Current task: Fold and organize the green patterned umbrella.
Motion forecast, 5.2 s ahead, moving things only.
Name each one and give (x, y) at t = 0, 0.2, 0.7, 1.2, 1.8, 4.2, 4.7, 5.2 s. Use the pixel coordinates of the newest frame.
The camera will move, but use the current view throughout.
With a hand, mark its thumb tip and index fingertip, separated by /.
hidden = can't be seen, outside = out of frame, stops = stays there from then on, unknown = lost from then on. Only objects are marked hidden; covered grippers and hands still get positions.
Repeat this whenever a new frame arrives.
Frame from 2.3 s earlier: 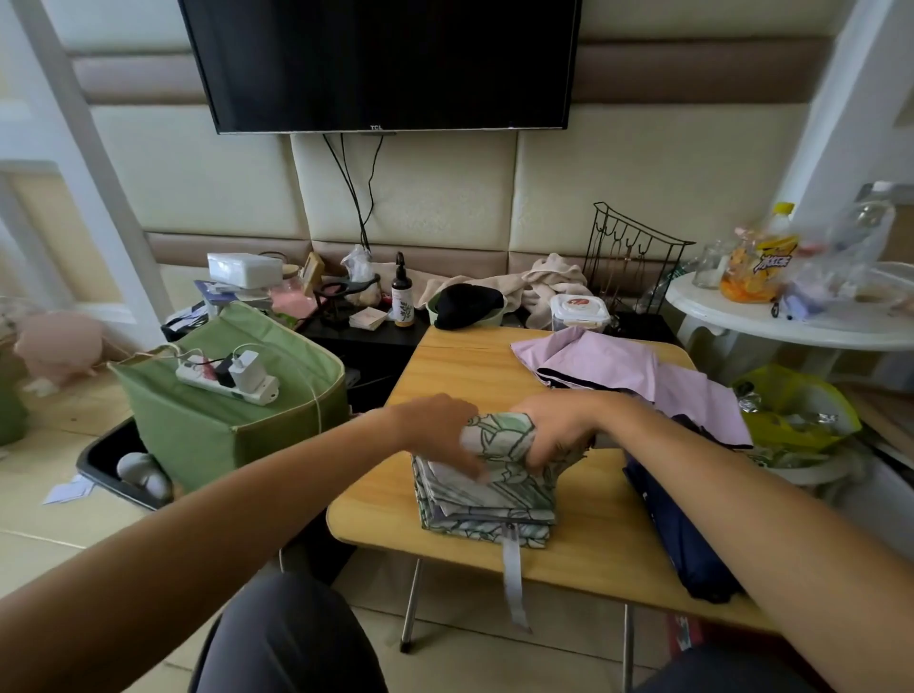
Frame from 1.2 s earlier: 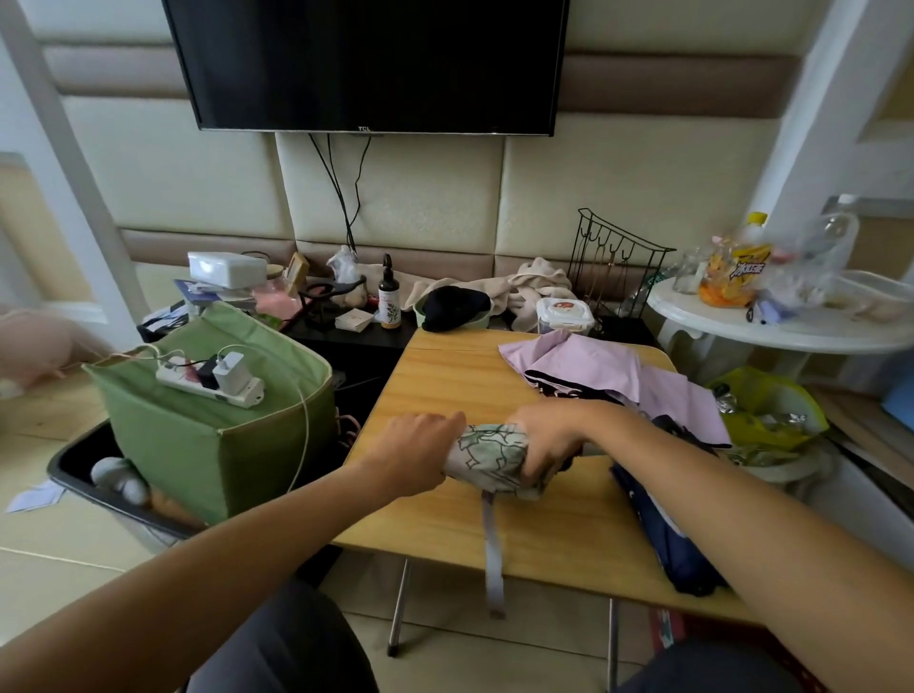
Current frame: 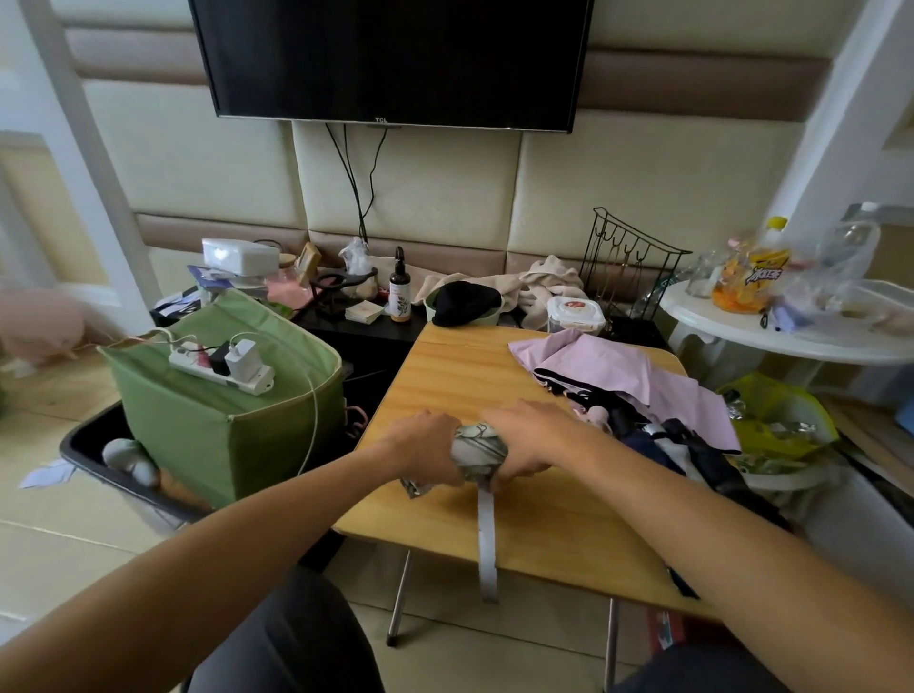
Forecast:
green patterned umbrella: (480, 451) (466, 457) (477, 459) (468, 446) (472, 425) hidden (502, 494) (489, 463)
left hand: (461, 479)/(451, 454) (446, 492)/(450, 479) (453, 474)/(452, 441) (439, 473)/(444, 437) (454, 475)/(440, 464) unknown
right hand: (496, 487)/(491, 438) (491, 479)/(490, 438) (497, 497)/(498, 466) (505, 453)/(498, 433) (529, 423)/(510, 384) unknown

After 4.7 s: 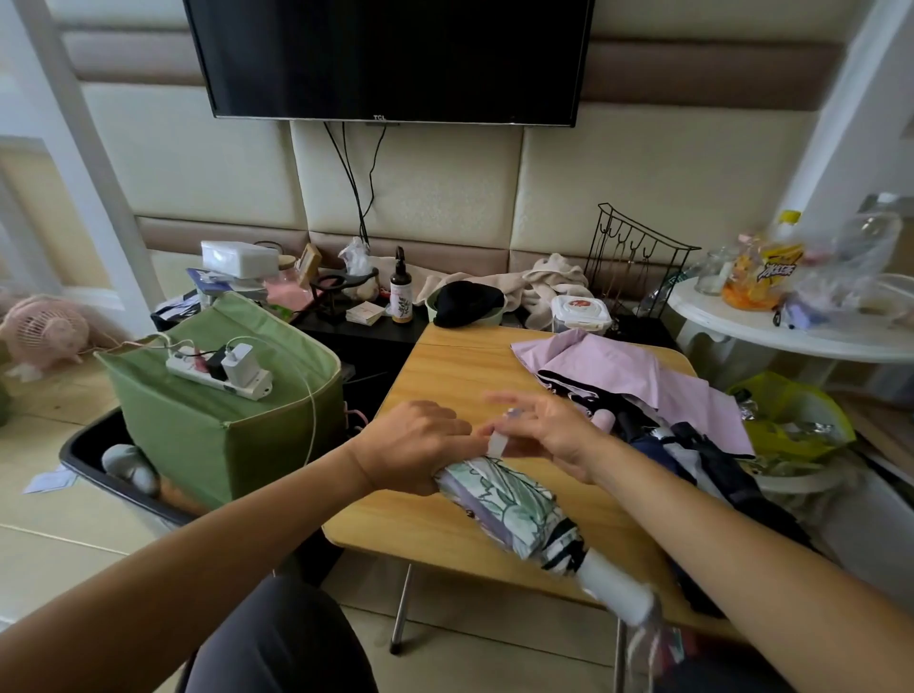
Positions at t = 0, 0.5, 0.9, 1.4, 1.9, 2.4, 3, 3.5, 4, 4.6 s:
green patterned umbrella: (503, 504) (490, 471) (479, 475) (465, 473) (462, 474) (458, 473) (464, 469) (593, 491) (638, 511) (625, 505)
navy blue umbrella: (657, 459) (657, 459) (657, 459) (657, 459) (657, 459) (657, 459) (657, 459) (657, 459) (657, 459) (780, 485)
silver grey umbrella: (694, 469) (694, 469) (694, 469) (694, 469) (694, 469) (694, 469) (694, 469) (694, 469) (694, 469) (783, 496)
black umbrella: (745, 493) (745, 493) (745, 493) (745, 493) (745, 493) (745, 493) (745, 493) (745, 493) (745, 493) (776, 510)
left hand: (474, 471)/(482, 447) (448, 484)/(458, 453) (437, 505)/(444, 479) (431, 504)/(431, 492) (428, 504)/(429, 489) (428, 505)/(427, 489) (448, 505)/(443, 490) (622, 540)/(595, 549) (597, 497)/(595, 516) (639, 381)/(620, 373)
right hand: (496, 425)/(486, 399) (472, 417)/(476, 416) (473, 435)/(468, 435) (475, 451)/(478, 453) (477, 459)/(479, 464) (478, 468)/(480, 474) (486, 457)/(487, 457) (570, 444)/(602, 429) (591, 465)/(661, 434) (596, 443)/(663, 422)

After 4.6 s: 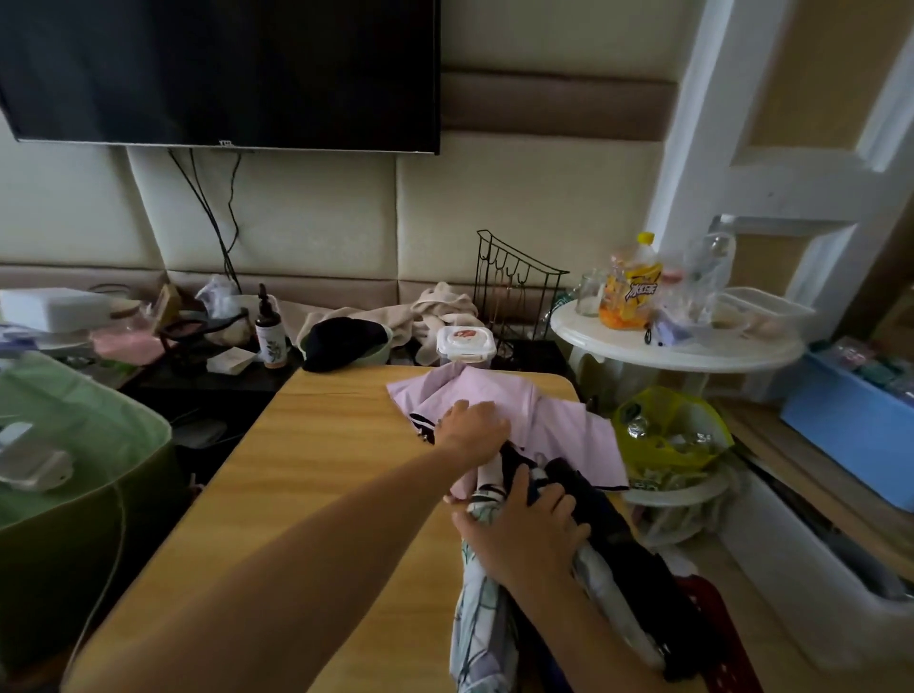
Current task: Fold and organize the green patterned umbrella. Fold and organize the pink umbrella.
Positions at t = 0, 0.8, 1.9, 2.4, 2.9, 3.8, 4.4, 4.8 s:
green patterned umbrella: (483, 579) (485, 579) (499, 481) (487, 478) stops
pink umbrella: (511, 416) (396, 409) (356, 536) (341, 539) (356, 530) (342, 502) (334, 505) (339, 489)
navy blue umbrella: (531, 629) (517, 526) (530, 463) stops
silver grey umbrella: (600, 586) (582, 557) (568, 456) (559, 455) stops
black umbrella: (634, 564) (634, 560) (582, 447) (573, 442) stops
left hand: (506, 421)/(492, 411) (409, 421)/(381, 416) (286, 525)/(318, 505) (296, 498)/(314, 476) (285, 487)/(259, 495) (274, 473)/(264, 464) (221, 488)/(215, 470) (223, 505)/(224, 512)
right hand: (455, 503)/(531, 465) (454, 552)/(543, 491) (461, 443)/(511, 412) (311, 527)/(307, 493) (388, 446)/(430, 459) (389, 412)/(410, 405) (322, 514)/(331, 450) (349, 488)/(336, 449)

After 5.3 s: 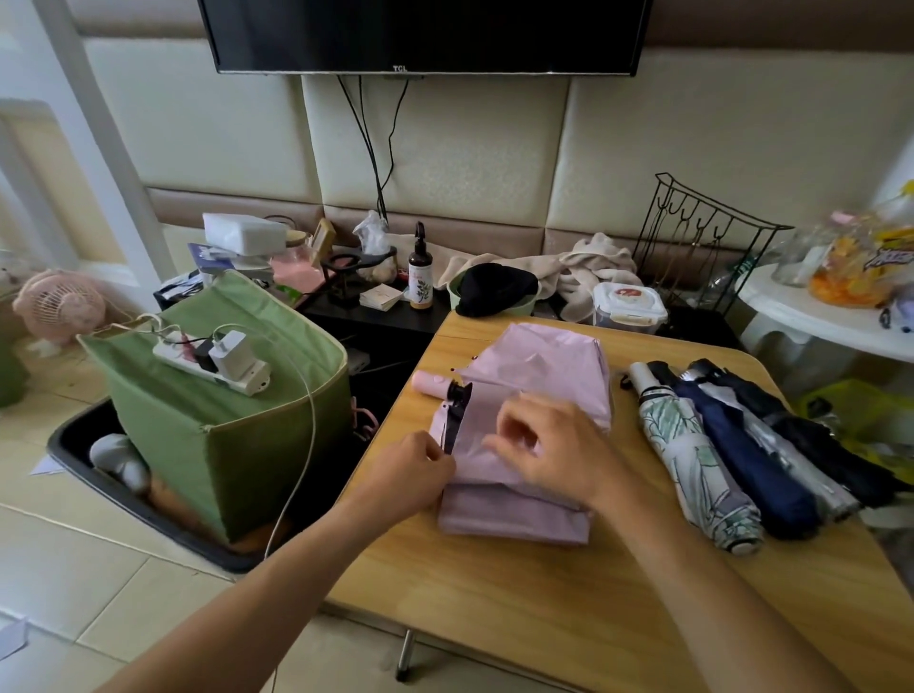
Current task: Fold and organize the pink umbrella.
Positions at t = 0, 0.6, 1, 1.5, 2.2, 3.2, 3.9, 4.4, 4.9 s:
pink umbrella: (521, 426) (527, 414) (520, 406) (525, 397) stops
left hand: (445, 460)/(441, 467) (460, 451)/(468, 443) (493, 437)/(525, 402) (529, 496)/(529, 460) (509, 473)/(508, 467) (598, 527)/(579, 459) (601, 562)/(586, 484) (505, 474)/(487, 420) (456, 384)/(489, 427)
right hand: (483, 443)/(506, 435) (529, 413)/(533, 413) (554, 362)/(551, 356) (549, 440)/(547, 387) (546, 418)/(550, 377) (559, 431)/(554, 376) (558, 431)/(555, 379) (568, 398)/(577, 373) (587, 389)/(596, 392)

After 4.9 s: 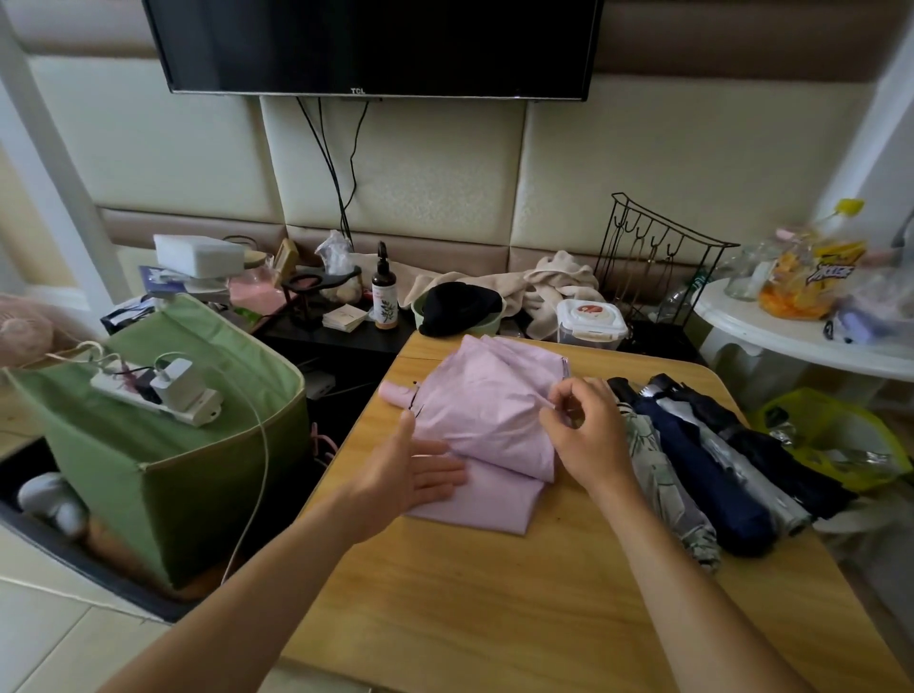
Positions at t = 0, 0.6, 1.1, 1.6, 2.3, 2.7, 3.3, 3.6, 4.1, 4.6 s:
left hand: (411, 409)/(448, 452) (401, 389)/(440, 444) (480, 488)/(478, 461) (482, 486)/(484, 444) (481, 487)/(476, 440) (538, 548)/(521, 467) (488, 518)/(513, 495) (479, 464)/(468, 484) (478, 463)/(467, 484) (482, 455)/(473, 480)
right hand: (544, 410)/(552, 414) (497, 450)/(526, 397) (523, 417)/(546, 425) (502, 453)/(520, 397) (500, 439)/(525, 407) (503, 446)/(525, 411) (503, 448)/(523, 398) (529, 426)/(525, 421) (490, 456)/(497, 458) (502, 442)/(507, 446)

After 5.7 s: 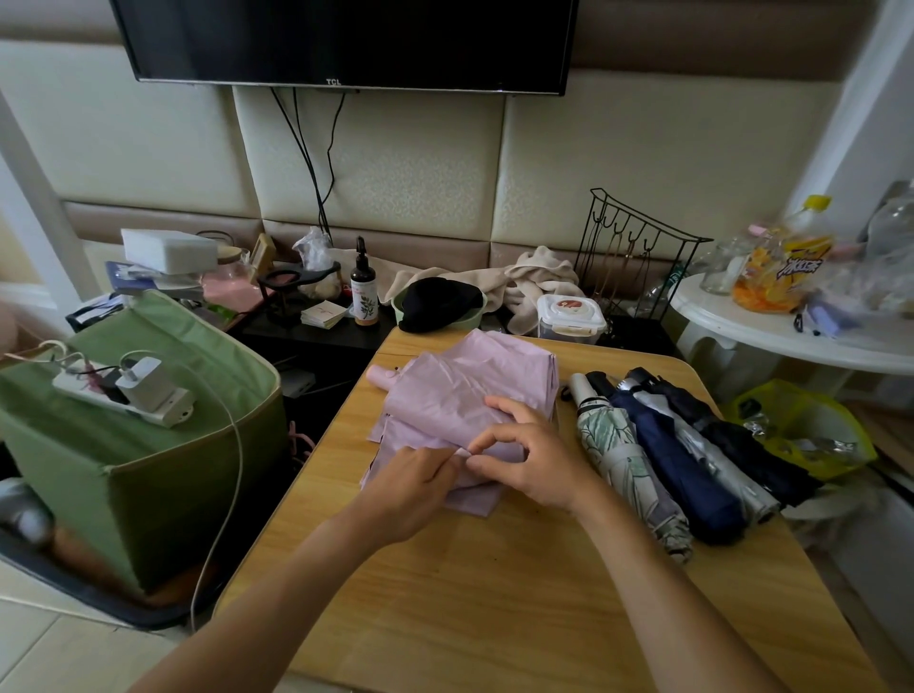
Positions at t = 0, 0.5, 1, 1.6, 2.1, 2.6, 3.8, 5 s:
left hand: (455, 452)/(456, 481) (451, 453)/(439, 486) (453, 468)/(449, 487) (417, 481)/(449, 470) (358, 492)/(418, 460) (462, 492)/(461, 446) (356, 435)/(346, 432) (487, 515)/(491, 506)
right hand: (466, 461)/(467, 456) (455, 451)/(463, 450) (457, 473)/(458, 444) (461, 480)/(465, 468) (477, 459)/(465, 458) (497, 417)/(528, 383) (501, 417)/(505, 429) (498, 478)/(502, 464)

